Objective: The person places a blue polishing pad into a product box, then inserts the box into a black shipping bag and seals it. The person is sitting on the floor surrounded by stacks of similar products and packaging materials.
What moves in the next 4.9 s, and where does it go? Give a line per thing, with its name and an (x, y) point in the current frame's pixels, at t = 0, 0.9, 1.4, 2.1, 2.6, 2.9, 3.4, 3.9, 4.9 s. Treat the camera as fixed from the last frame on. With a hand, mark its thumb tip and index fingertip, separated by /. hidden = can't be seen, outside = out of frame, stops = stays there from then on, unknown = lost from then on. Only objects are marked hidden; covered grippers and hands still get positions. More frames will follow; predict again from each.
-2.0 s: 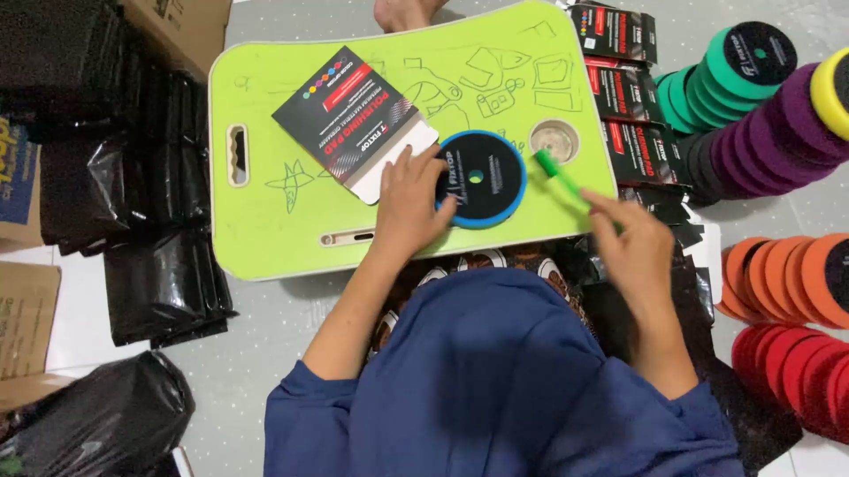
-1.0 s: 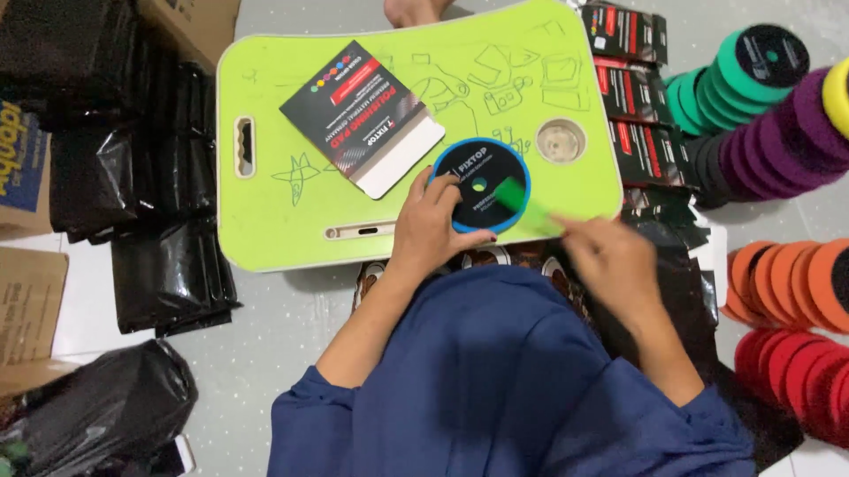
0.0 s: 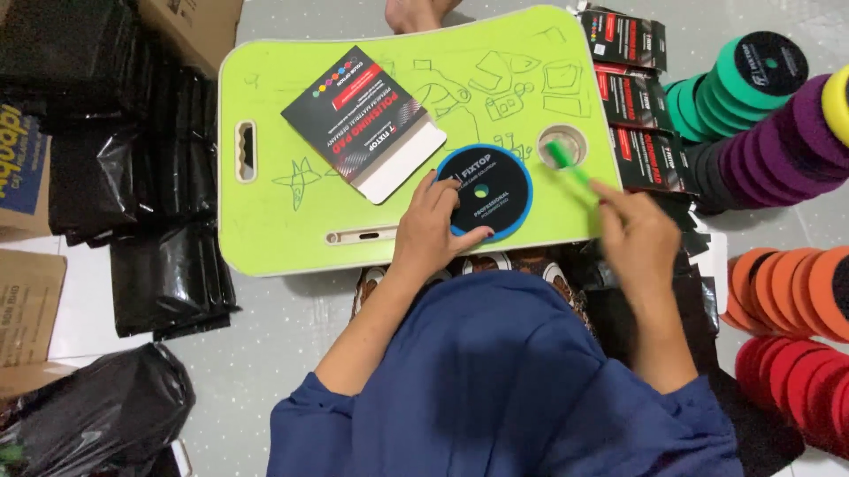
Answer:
green toothbrush: (578, 176) (556, 179) (530, 163) (564, 188) (538, 197) (547, 192) (537, 208) (539, 158) (554, 191)
left hand: (491, 230)/(454, 210) (492, 238)/(475, 227) (489, 236)/(467, 226) (492, 232)/(470, 222) (470, 206)/(469, 199) (463, 189)/(473, 170) (466, 193)/(474, 198) (503, 237)/(498, 218) (515, 222)/(494, 179)
right hand: (604, 210)/(592, 190) (584, 206)/(577, 198) (559, 191)/(548, 177) (597, 214)/(583, 198) (574, 226)/(561, 213) (583, 222)/(568, 205) (572, 233)/(558, 215) (570, 189)/(558, 174) (587, 220)/(575, 205)

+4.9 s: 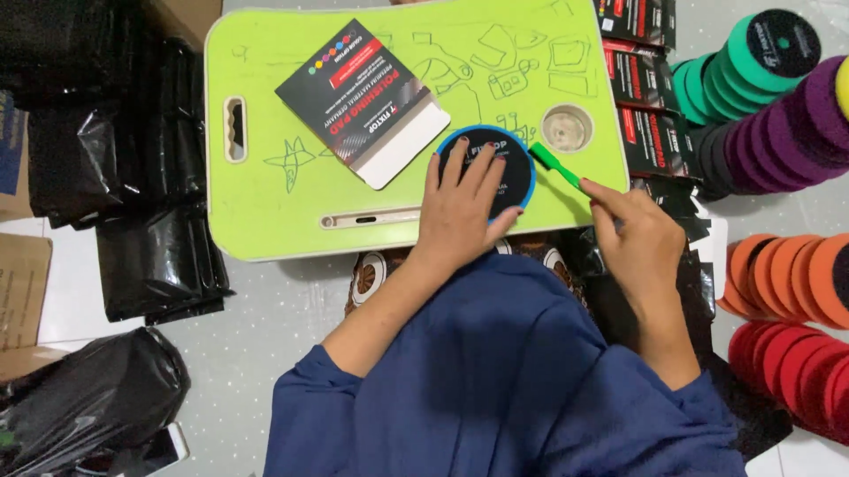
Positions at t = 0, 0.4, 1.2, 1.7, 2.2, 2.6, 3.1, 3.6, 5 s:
blue polishing pad: (486, 175) (485, 175) (484, 177) (485, 176) (490, 181) (491, 185) (491, 185) (491, 185) (662, 122)
green toothbrush: (566, 175) (545, 190) (564, 180) (567, 153) (507, 96) (529, 98) stops
black and red product box: (361, 102) (361, 102) (361, 102) (361, 102) (361, 102) (373, 103) (343, 85) (501, 232) (422, 198)
left hand: (521, 207)/(500, 161) (513, 208)/(495, 164) (513, 210)/(495, 166) (513, 211)/(495, 169) (494, 203)/(479, 173) (346, 78)/(313, 60) (304, 135)/(253, 100) (411, 240)/(373, 176) (346, 186)/(346, 186)
right hand: (595, 205)/(583, 189) (585, 216)/(565, 207) (589, 208)/(576, 197) (589, 190)/(576, 166) (536, 121)/(520, 100) (428, 143)/(433, 143) (394, 137)/(407, 116) (527, 198)/(527, 197) (695, 152)/(787, 65)

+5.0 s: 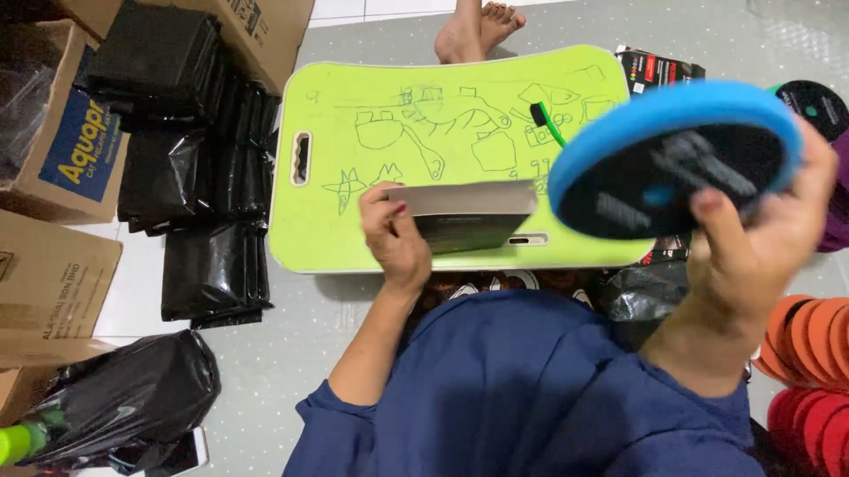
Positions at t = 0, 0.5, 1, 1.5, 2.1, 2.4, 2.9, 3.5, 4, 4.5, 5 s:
blue polishing pad: (674, 162) (543, 170) (526, 188) (505, 200) (483, 219) (478, 219) (504, 216) (456, 216) (465, 214) (509, 212) hidden
black and red product box: (462, 219) (510, 234) (510, 234) (511, 224) (505, 225) (503, 224) (515, 226) (520, 216) (519, 220) stops
left hand: (396, 205)/(397, 204) (441, 201)/(458, 186) (440, 205)/(448, 182) (446, 213)/(454, 188) (452, 222)/(456, 200) (451, 227)/(429, 199) (454, 226)/(444, 212) (450, 224)/(445, 210) (451, 222)/(445, 209) (446, 220)/(444, 211) (457, 213)/(458, 205)
right hand: (703, 188)/(779, 120) (565, 195)/(620, 138) (563, 193)/(574, 158) (534, 208)/(536, 190) (471, 241)/(483, 217) (458, 254)/(482, 222) (586, 226)/(582, 209) (457, 247)/(453, 199) (460, 252)/(467, 189) (598, 206)/(610, 164) (593, 210)/(572, 200)

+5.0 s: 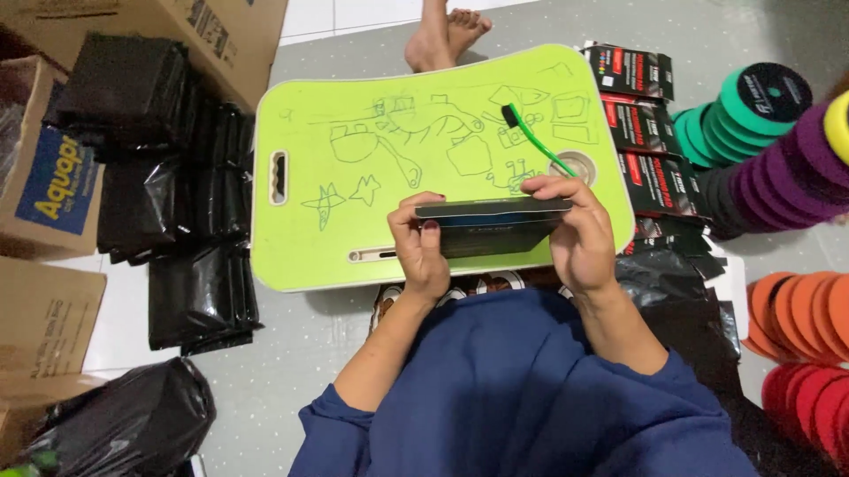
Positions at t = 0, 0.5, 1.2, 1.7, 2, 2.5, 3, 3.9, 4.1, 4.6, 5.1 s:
black and red product box: (491, 229) (490, 228) (486, 228) (485, 229) (487, 223) (472, 227) (491, 221) (495, 230) (490, 225) (498, 219) (494, 240)
left hand: (429, 221)/(429, 212) (413, 214)/(431, 195) (420, 220)/(431, 198) (422, 226)/(428, 197) (419, 223)/(433, 203) (413, 229)/(432, 209) (411, 231)/(429, 211) (434, 241)/(444, 224) (431, 229)/(442, 216) (445, 229)/(413, 205) (447, 211)/(435, 186)
right hand: (562, 207)/(541, 199) (561, 203)/(539, 192) (554, 207)/(538, 201) (547, 210)/(535, 210) (548, 192)/(546, 165) (467, 221)/(458, 210) (448, 234)/(440, 227) (542, 227)/(554, 210) (536, 234)/(571, 189) (477, 285)/(478, 262) (540, 189)/(541, 174)

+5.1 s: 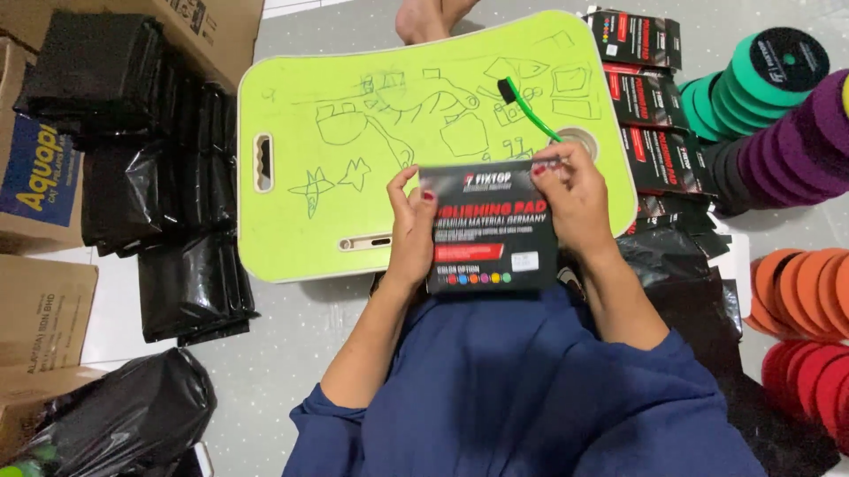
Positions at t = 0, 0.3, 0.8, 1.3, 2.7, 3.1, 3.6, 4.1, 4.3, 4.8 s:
black and red product box: (488, 225) (471, 180) (463, 176) (435, 183) (403, 171) stops
black plastic shipping bag: hidden hidden hidden hidden (683, 310) (729, 301) (699, 283) (707, 290) (722, 289) (775, 285)
left hand: (437, 196)/(424, 169) (435, 194)/(407, 165) (434, 195)/(406, 165) (424, 199)/(385, 167) (662, 317)/(646, 304) (706, 234)/(706, 232) (657, 341)/(673, 333) (668, 325)/(706, 311) (666, 355)/(710, 324) (717, 349)/(733, 312)
right hand: (536, 171)/(537, 154) (524, 170)/(538, 127) (511, 188)/(517, 151) (495, 195)/(515, 156) (647, 337)/(693, 319) (689, 331)/(748, 319) (694, 349)/(755, 333) (687, 342)/(698, 327) (714, 333)/(723, 322) (764, 336)/(748, 330)

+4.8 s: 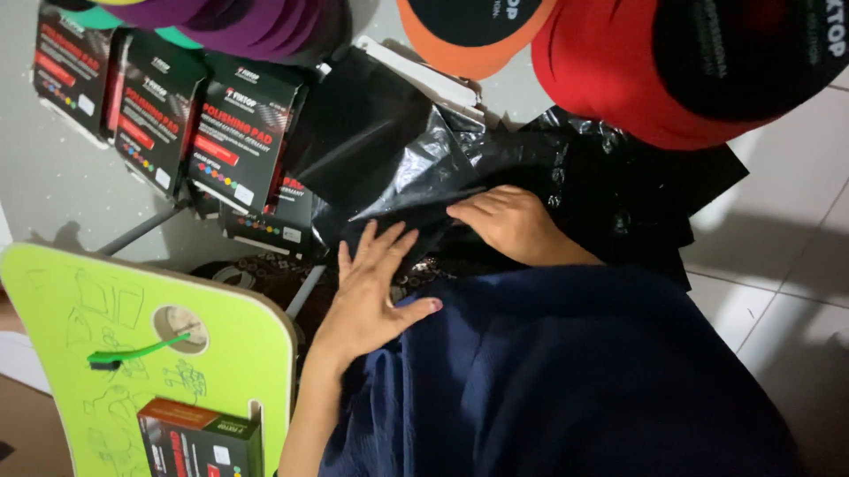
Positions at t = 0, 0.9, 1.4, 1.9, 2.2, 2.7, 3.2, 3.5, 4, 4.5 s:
black plastic shipping bag: (405, 159) (301, 363) (378, 160) (376, 161) (369, 190) (232, 297) (359, 189) (357, 209) (265, 287) outside
left hand: (437, 310)/(417, 235) outside (382, 259)/(374, 252) (396, 251)/(399, 253) (356, 286)/(365, 297) (247, 392)/(148, 381) (370, 277)/(374, 277) (363, 271)/(355, 248) (284, 365)/(285, 366) outside
right hand: (457, 213)/(449, 212) (451, 418)/(444, 420) (443, 246)/(430, 232) (436, 231)/(439, 229) (418, 307)/(418, 279) (405, 306)/(373, 323) (424, 232)/(410, 225) (405, 222)/(408, 226) (395, 288)/(348, 287) outside

